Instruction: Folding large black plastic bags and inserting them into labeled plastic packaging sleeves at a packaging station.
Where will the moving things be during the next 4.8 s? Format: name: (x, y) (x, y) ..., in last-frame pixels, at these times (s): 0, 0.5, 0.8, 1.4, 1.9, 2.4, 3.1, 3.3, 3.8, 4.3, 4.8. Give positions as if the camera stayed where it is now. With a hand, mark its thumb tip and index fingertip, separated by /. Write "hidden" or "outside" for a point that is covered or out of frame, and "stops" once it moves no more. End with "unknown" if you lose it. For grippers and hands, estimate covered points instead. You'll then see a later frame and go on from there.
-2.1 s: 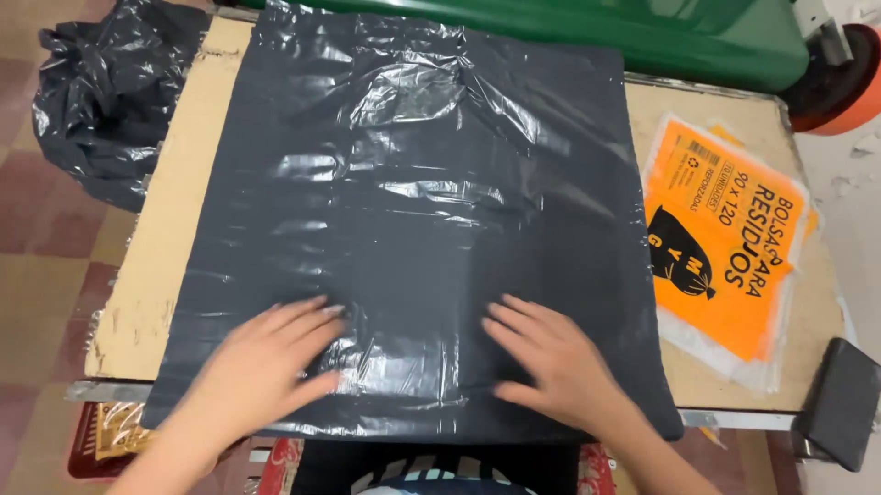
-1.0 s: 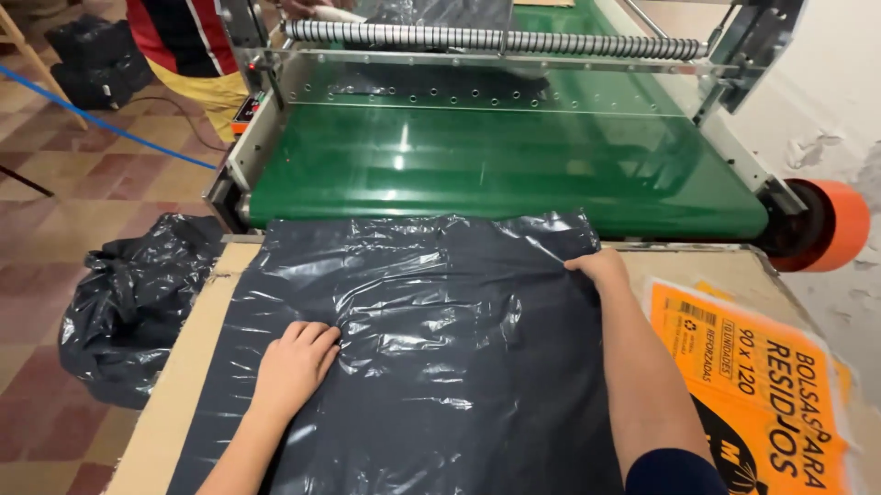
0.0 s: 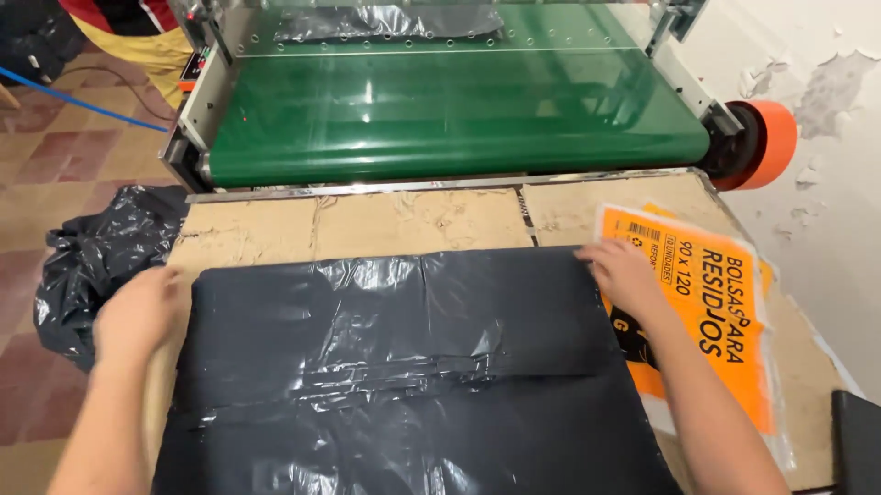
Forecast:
black plastic bag stack: (406, 385) (404, 356) (407, 357) (401, 414) (407, 416) (408, 414) (444, 493) (492, 463) (538, 414) (532, 406) outside
left hand: (192, 288)/(193, 274) (237, 260)/(233, 266) (171, 247)/(176, 239) outside (424, 380)/(416, 338) (214, 454)/(179, 402) (385, 446)/(384, 463) (380, 380)/(398, 425) (453, 440)/(451, 388) (482, 358)/(459, 329) (708, 463)/(699, 445)
right hand: (584, 267)/(574, 255) (550, 225)/(557, 238) (575, 197)/(577, 200) (620, 463)/(617, 440) (409, 367)/(424, 324) (544, 360)/(584, 318) outside (513, 491)/(481, 485) outside outside/(478, 473) outside/(713, 444)

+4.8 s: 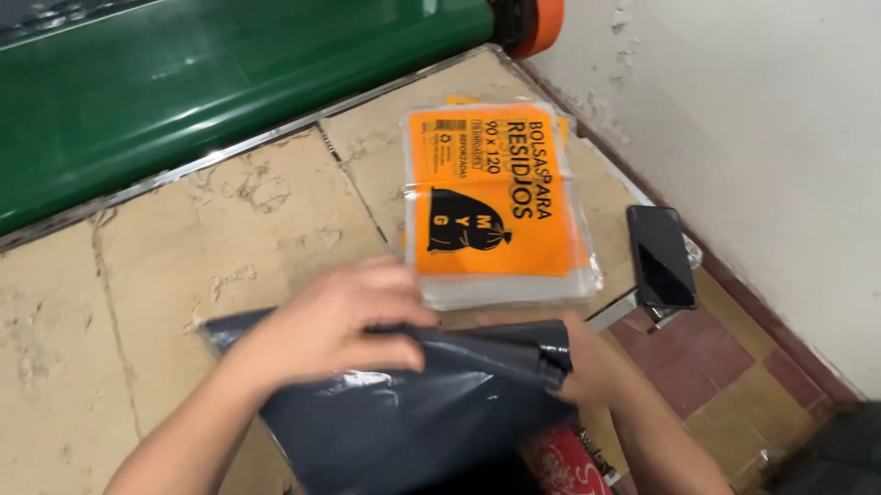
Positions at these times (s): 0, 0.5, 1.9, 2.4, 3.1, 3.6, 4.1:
black plastic bag stack: (406, 399) (490, 401) (530, 290) (395, 422) (283, 450) (294, 437) (348, 492)
orange printed packaging sleeve: (496, 199) (504, 200) (165, 297) (162, 306) (121, 321) (135, 319) (278, 390)
left hand: (422, 344)/(434, 327) (462, 252)/(453, 255) (237, 369)/(244, 375) (248, 377)/(225, 373) (150, 449)/(141, 452) (156, 464)/(158, 468) outside
right hand: (506, 366)/(493, 309) (579, 425)/(581, 400) (594, 324)/(603, 301) (467, 394)/(476, 379) (390, 491)/outside (287, 303)/(299, 308) (428, 422)/(426, 428)

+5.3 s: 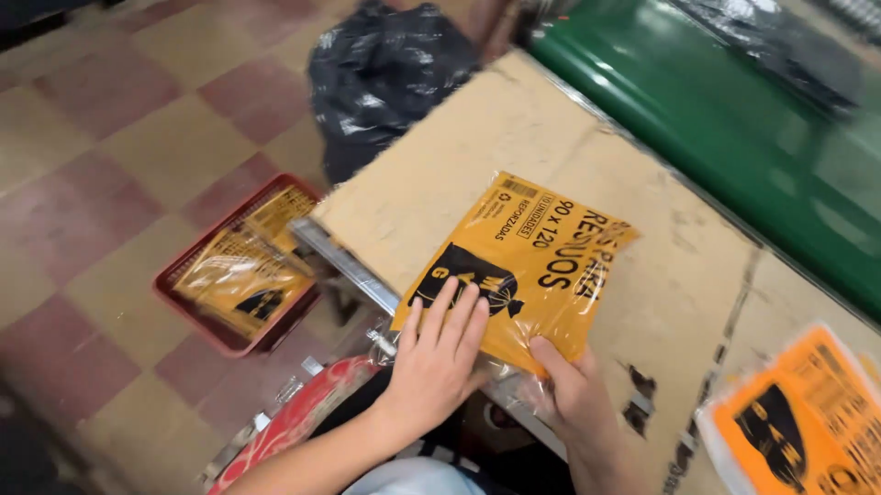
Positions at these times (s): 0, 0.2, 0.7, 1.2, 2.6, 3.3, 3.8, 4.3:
black plastic bag stack: (416, 421) (377, 422) (152, 324) hidden hidden hidden hidden hidden
orange printed packaging sleeve: (512, 275) (426, 292) (163, 316) (245, 276) stops
black plastic bag stack: (778, 48) (778, 48) (778, 48) (778, 48) (778, 48) (853, 158) outside (841, 318)
left hand: (482, 373)/(480, 310) (310, 357)/(309, 325) (104, 345)/(87, 341) (212, 280)/(209, 287) (688, 144)/(655, 149) (663, 120)/(637, 132) (587, 182)/(616, 128) unknown
right hand: (532, 341)/(527, 320) (424, 402)/(409, 361) (477, 328)/(458, 313) (528, 335)/(531, 341) (764, 397)/(795, 392) (766, 398)/(807, 394) (818, 389)/(843, 375) outside

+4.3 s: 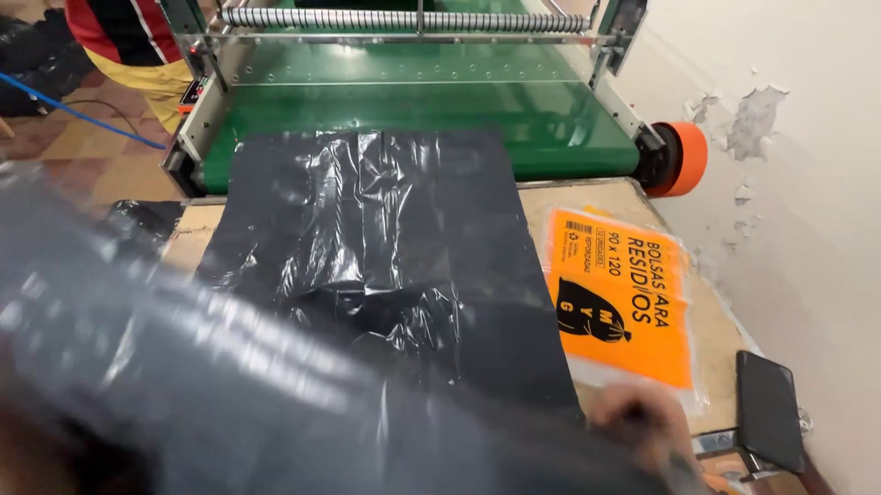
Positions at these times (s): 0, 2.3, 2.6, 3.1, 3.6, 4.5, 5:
black plastic bag stack: (365, 316) (353, 310) (356, 313) (347, 312) (353, 302) (355, 279) (370, 312)
right hand: (618, 383)/(618, 380) (607, 396)/(612, 400) (621, 430)/(626, 427) (486, 408)/(501, 353) (406, 321)/(415, 281) (472, 173)/(489, 167) (517, 242)/(515, 231)

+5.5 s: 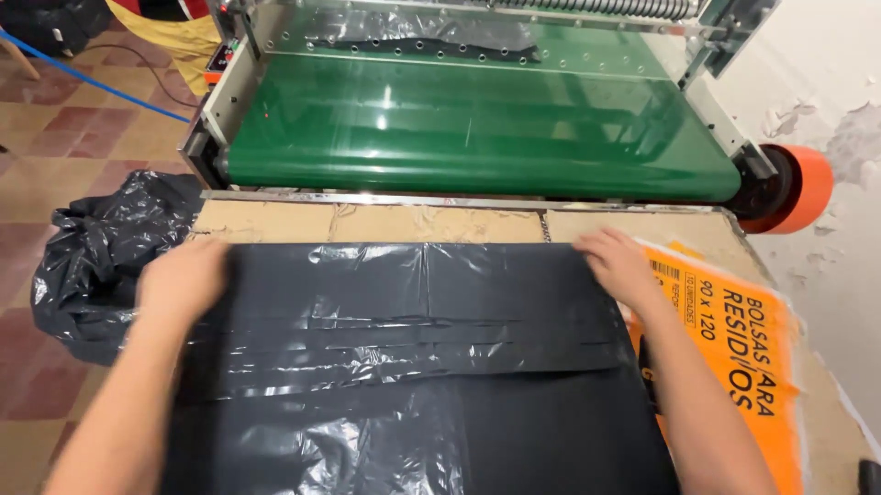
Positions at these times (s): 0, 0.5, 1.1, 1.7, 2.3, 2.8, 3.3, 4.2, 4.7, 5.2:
black plastic bag stack: (406, 371) (422, 360) (415, 374) (410, 440) (408, 443) (420, 444) outside (496, 447) outside outside
orange printed packaging sleeve: (730, 364) (730, 364) (730, 364) (730, 364) (730, 364) (730, 364) (730, 364) (730, 364) (730, 364) (706, 379)
left hand: (225, 265)/(232, 258) (368, 247)/(367, 245) (218, 231)/(211, 225) outside/(166, 486) (441, 437)/(443, 390) (217, 442)/(180, 393) outside (423, 398)/(396, 390) outside/(623, 472) (645, 439)/(648, 427)
right hand: (588, 258)/(573, 250) (529, 248)/(529, 240) (591, 226)/(587, 217) (629, 476)/(597, 459) (409, 400)/(421, 358) (563, 400)/(592, 360) outside outside outside/(723, 446) outside

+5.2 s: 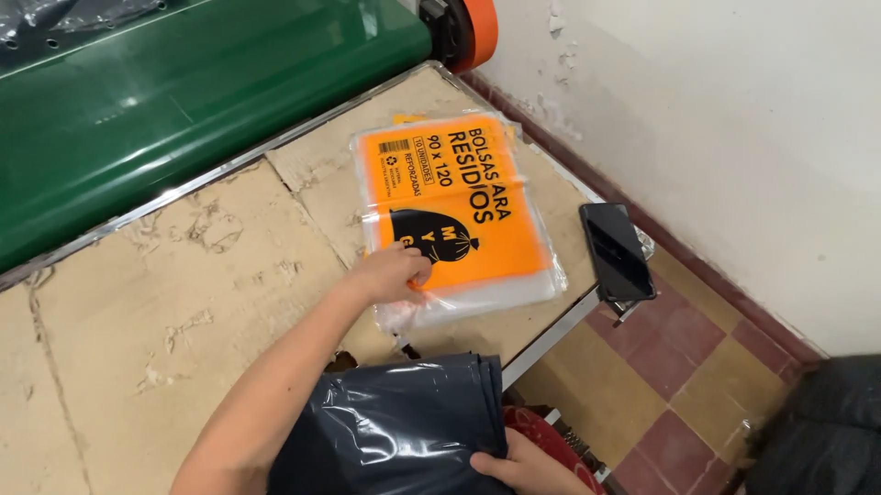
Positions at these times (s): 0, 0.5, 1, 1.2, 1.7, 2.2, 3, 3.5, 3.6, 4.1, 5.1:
black plastic bag stack: (399, 426) (396, 415) (468, 249) (404, 215) (394, 355) (330, 390) outside outside outside outside outside
orange printed packaging sleeve: (457, 217) (448, 196) (350, 236) (212, 302) (72, 376) (52, 395) (73, 376) (177, 402) (208, 407) (186, 414) outside
left hand: (419, 298)/(413, 288) (403, 239)/(403, 252) (235, 317)/(231, 319) (159, 426)/(160, 421) (177, 422)/(132, 442) outside outside outside outside outside outside
right hand: (471, 446)/(454, 433) (481, 428)/(463, 407) (437, 272)/(451, 264) (433, 238)/(447, 229) (465, 370)/(471, 338) (396, 370)/(408, 358) (232, 354)/(243, 349) (327, 409)/(333, 417) (361, 428)/(364, 435) (314, 432)/(323, 444) outside

